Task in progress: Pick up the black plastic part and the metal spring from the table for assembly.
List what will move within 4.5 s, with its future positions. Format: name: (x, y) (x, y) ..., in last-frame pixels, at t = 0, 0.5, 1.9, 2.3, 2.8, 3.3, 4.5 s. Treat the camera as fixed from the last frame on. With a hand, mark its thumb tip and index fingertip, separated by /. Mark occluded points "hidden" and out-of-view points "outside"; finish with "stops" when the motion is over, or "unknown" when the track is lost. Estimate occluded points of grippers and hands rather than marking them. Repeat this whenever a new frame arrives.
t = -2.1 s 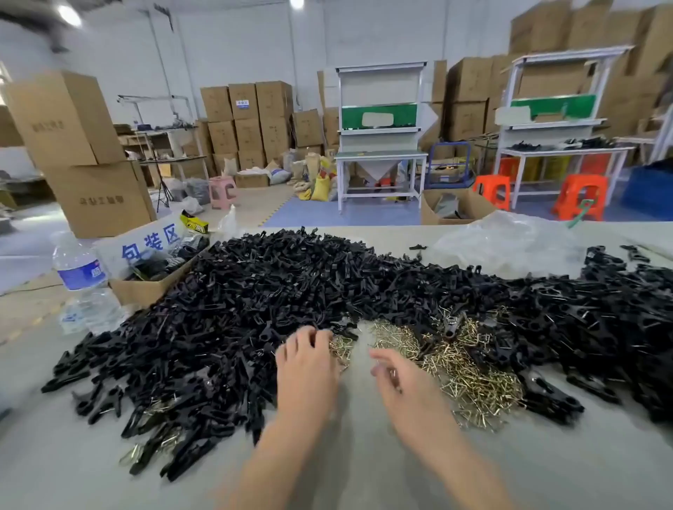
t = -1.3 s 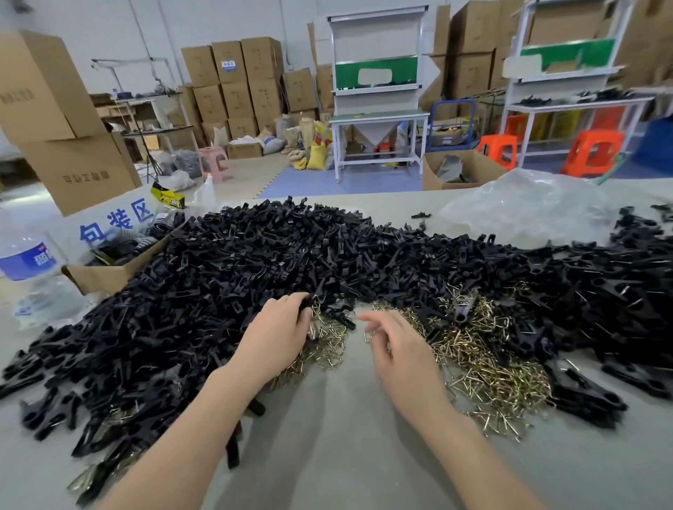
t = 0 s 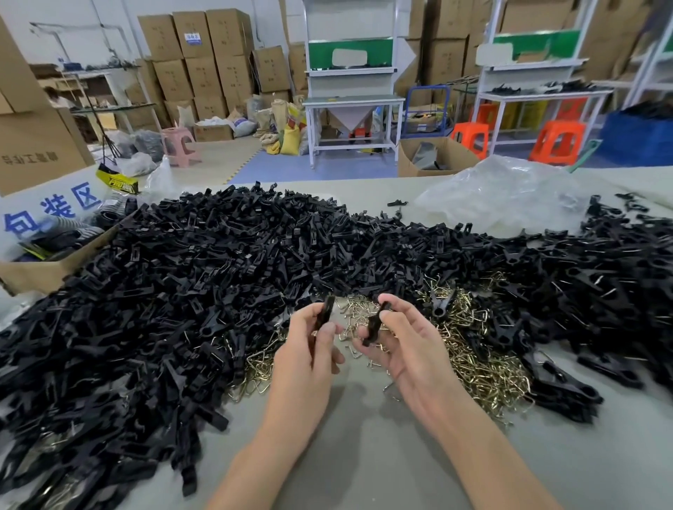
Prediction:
black plastic clip: (375, 323) (384, 327) (375, 328) (381, 321) (407, 307) (382, 322) (362, 341)
black plastic clip half: (325, 312) (356, 318) (366, 323) (374, 322) hidden hidden hidden
left hand: (328, 324)/(334, 306) (349, 326)/(366, 312) (362, 331)/(372, 327) (379, 342)/(382, 318) (321, 345)/(305, 330) (315, 329)/(312, 333) (347, 334)/(367, 353)
right hand: (377, 313)/(375, 299) (379, 335)/(379, 303) (377, 334)/(376, 312) (377, 332)/(376, 307) (393, 320)/(391, 307) (377, 336)/(381, 316) (354, 359)/(356, 335)

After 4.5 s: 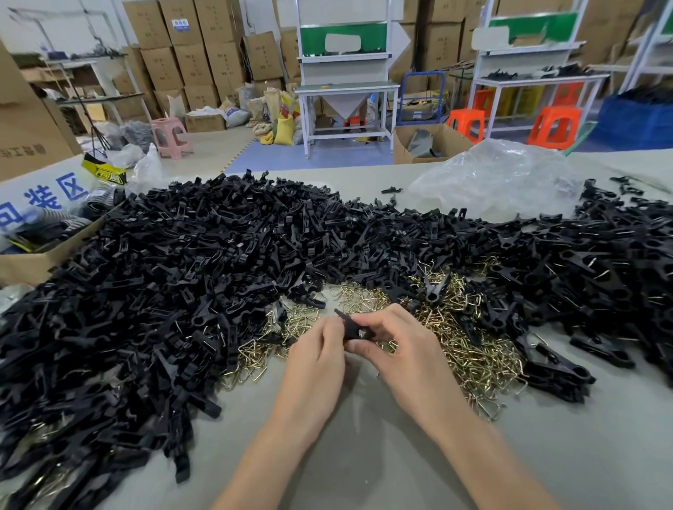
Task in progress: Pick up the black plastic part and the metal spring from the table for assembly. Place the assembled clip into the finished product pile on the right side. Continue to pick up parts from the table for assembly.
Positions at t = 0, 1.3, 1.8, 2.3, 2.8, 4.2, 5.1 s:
black plastic clip: (354, 327) (369, 312) (391, 328) (387, 331) (453, 263) hidden hidden
left hand: (339, 320)/(359, 339) (360, 317)/(377, 305) (396, 339)/(395, 314) (382, 332)/(385, 328) (324, 310)/(339, 301) (285, 302)/(297, 291) (283, 302)/(292, 291)
right hand: (347, 345)/(349, 321) (395, 293)/(362, 296) (397, 307)/(361, 297) (392, 311)/(357, 299) (462, 257)/(457, 241) (363, 314)/(356, 287) (373, 312)/(373, 284)

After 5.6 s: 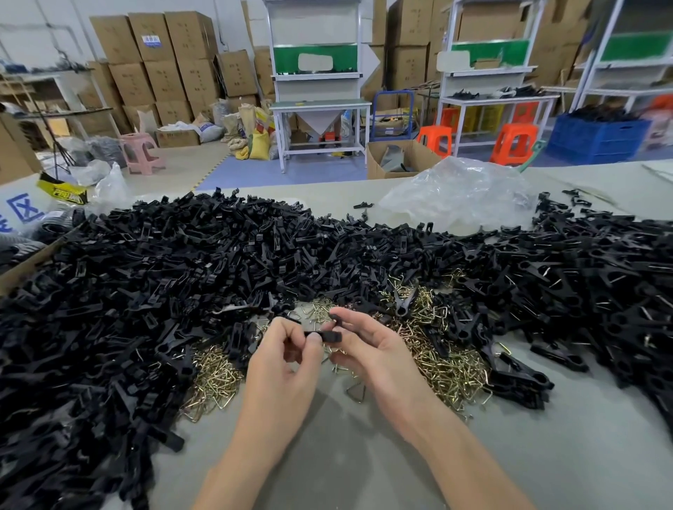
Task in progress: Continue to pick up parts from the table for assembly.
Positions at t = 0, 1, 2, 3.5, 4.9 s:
black plastic clip: (336, 320) (330, 331) (334, 325) (359, 319) (349, 326)
left hand: (314, 335)/(306, 350) (313, 341)/(322, 327) (318, 334)/(329, 326) (322, 349)/(321, 353) (286, 349)/(301, 321)
right hand: (335, 333)/(327, 312) (329, 338)/(323, 313) (328, 339)/(328, 309) (369, 316)/(366, 301) (359, 322)/(356, 307)

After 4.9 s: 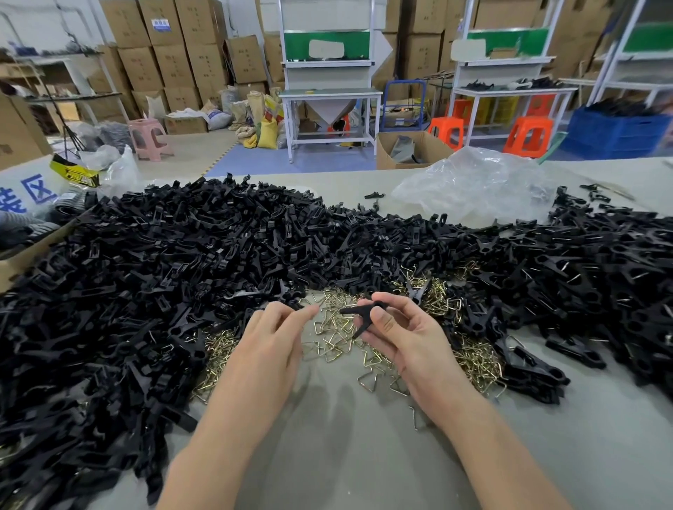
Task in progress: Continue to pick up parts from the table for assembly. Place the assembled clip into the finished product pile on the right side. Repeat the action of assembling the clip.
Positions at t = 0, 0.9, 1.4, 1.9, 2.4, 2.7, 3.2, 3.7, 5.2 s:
black plastic clip: (363, 314) (350, 320) (347, 322) (346, 326) (350, 324) (346, 329) (343, 324) hidden hidden
left hand: (299, 336)/(315, 308) (332, 327)/(323, 306) (328, 328)/(320, 312) (334, 328)/(326, 312) (352, 327)/(369, 305) (348, 330)/(368, 312) (338, 320)/(360, 306) (319, 315)/(340, 317) (284, 320)/(270, 320)
right hand: (374, 310)/(370, 295) (362, 319)/(359, 303) (357, 323)/(355, 306) (351, 327)/(349, 311) (365, 306)/(346, 301) (360, 321)/(340, 314) (360, 320)/(344, 309) (602, 184)/(545, 195) (359, 321)/(339, 307)

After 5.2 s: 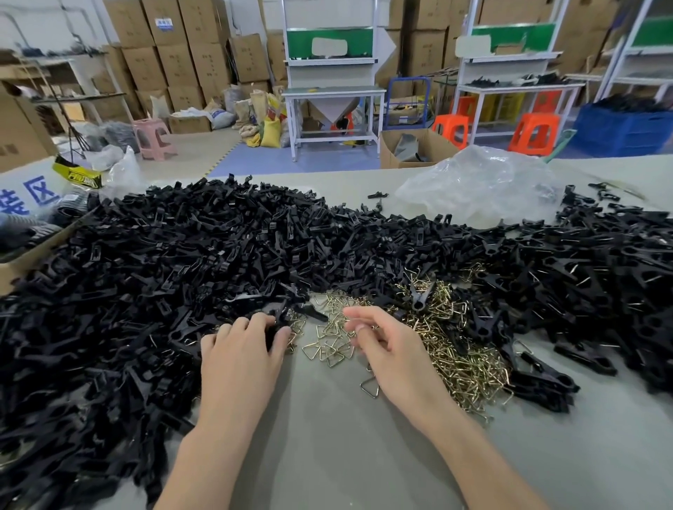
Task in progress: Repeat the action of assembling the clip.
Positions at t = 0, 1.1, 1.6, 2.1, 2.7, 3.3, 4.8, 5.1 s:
black plastic clip: hidden (370, 317) (366, 317) (361, 321) (358, 318) (368, 310) (349, 320) (358, 309)
black plastic clip half: (271, 333) (309, 314) (314, 310) (341, 309) (351, 313) hidden hidden hidden
left hand: (284, 325)/(270, 324) (322, 312)/(338, 295) (299, 297)/(308, 302) (329, 316)/(344, 301) (337, 319)/(355, 305) (339, 341)/(336, 327) (327, 320)/(336, 324) (331, 319)/(342, 320)
right hand: (361, 326)/(341, 312) (383, 296)/(367, 310) (367, 311)/(358, 303) (358, 318)/(350, 302) (354, 320)/(345, 314) (372, 313)/(375, 297) (352, 326)/(357, 310) (361, 314)/(364, 301)

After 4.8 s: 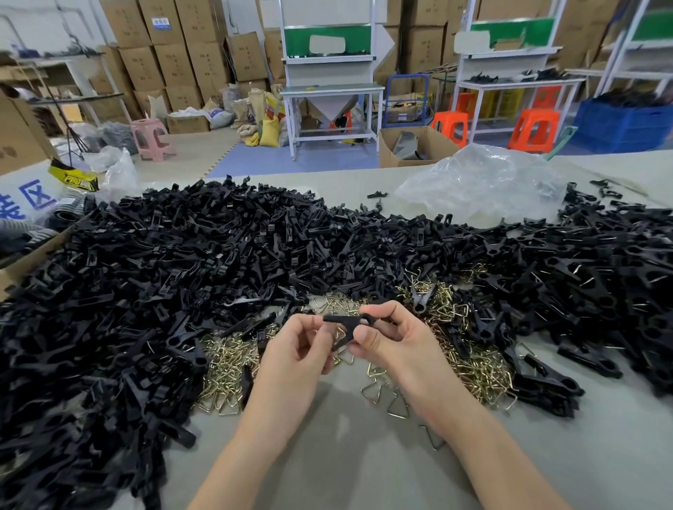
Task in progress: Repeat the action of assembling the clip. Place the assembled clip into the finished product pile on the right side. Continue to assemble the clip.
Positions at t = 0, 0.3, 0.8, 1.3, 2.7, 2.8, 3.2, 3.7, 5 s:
black plastic clip: (349, 325) (358, 314) (357, 316) (353, 322) (342, 336) (349, 324) hidden hidden hidden
brass wire spring: (336, 333) (336, 332) (327, 319) (334, 322) (340, 326) (341, 326) hidden hidden hidden
black plastic clip half: hidden hidden hidden hidden hidden hidden hidden (277, 331) (291, 303)
left hand: (327, 324)/(336, 328) (331, 324)/(342, 325) (334, 317)/(332, 326) (337, 324)/(340, 336) (341, 329)/(360, 317) (335, 324)/(359, 318) (317, 329)/(328, 322) (280, 345)/(270, 331) (273, 304)/(298, 295)
right hand: (352, 331)/(357, 314) (361, 319)/(364, 305) (355, 324)/(367, 306) (352, 336)/(361, 317) (360, 329)/(346, 318) (370, 323)/(358, 309) (606, 185)/(531, 190) (354, 331)/(337, 313) (299, 382)/(285, 329)

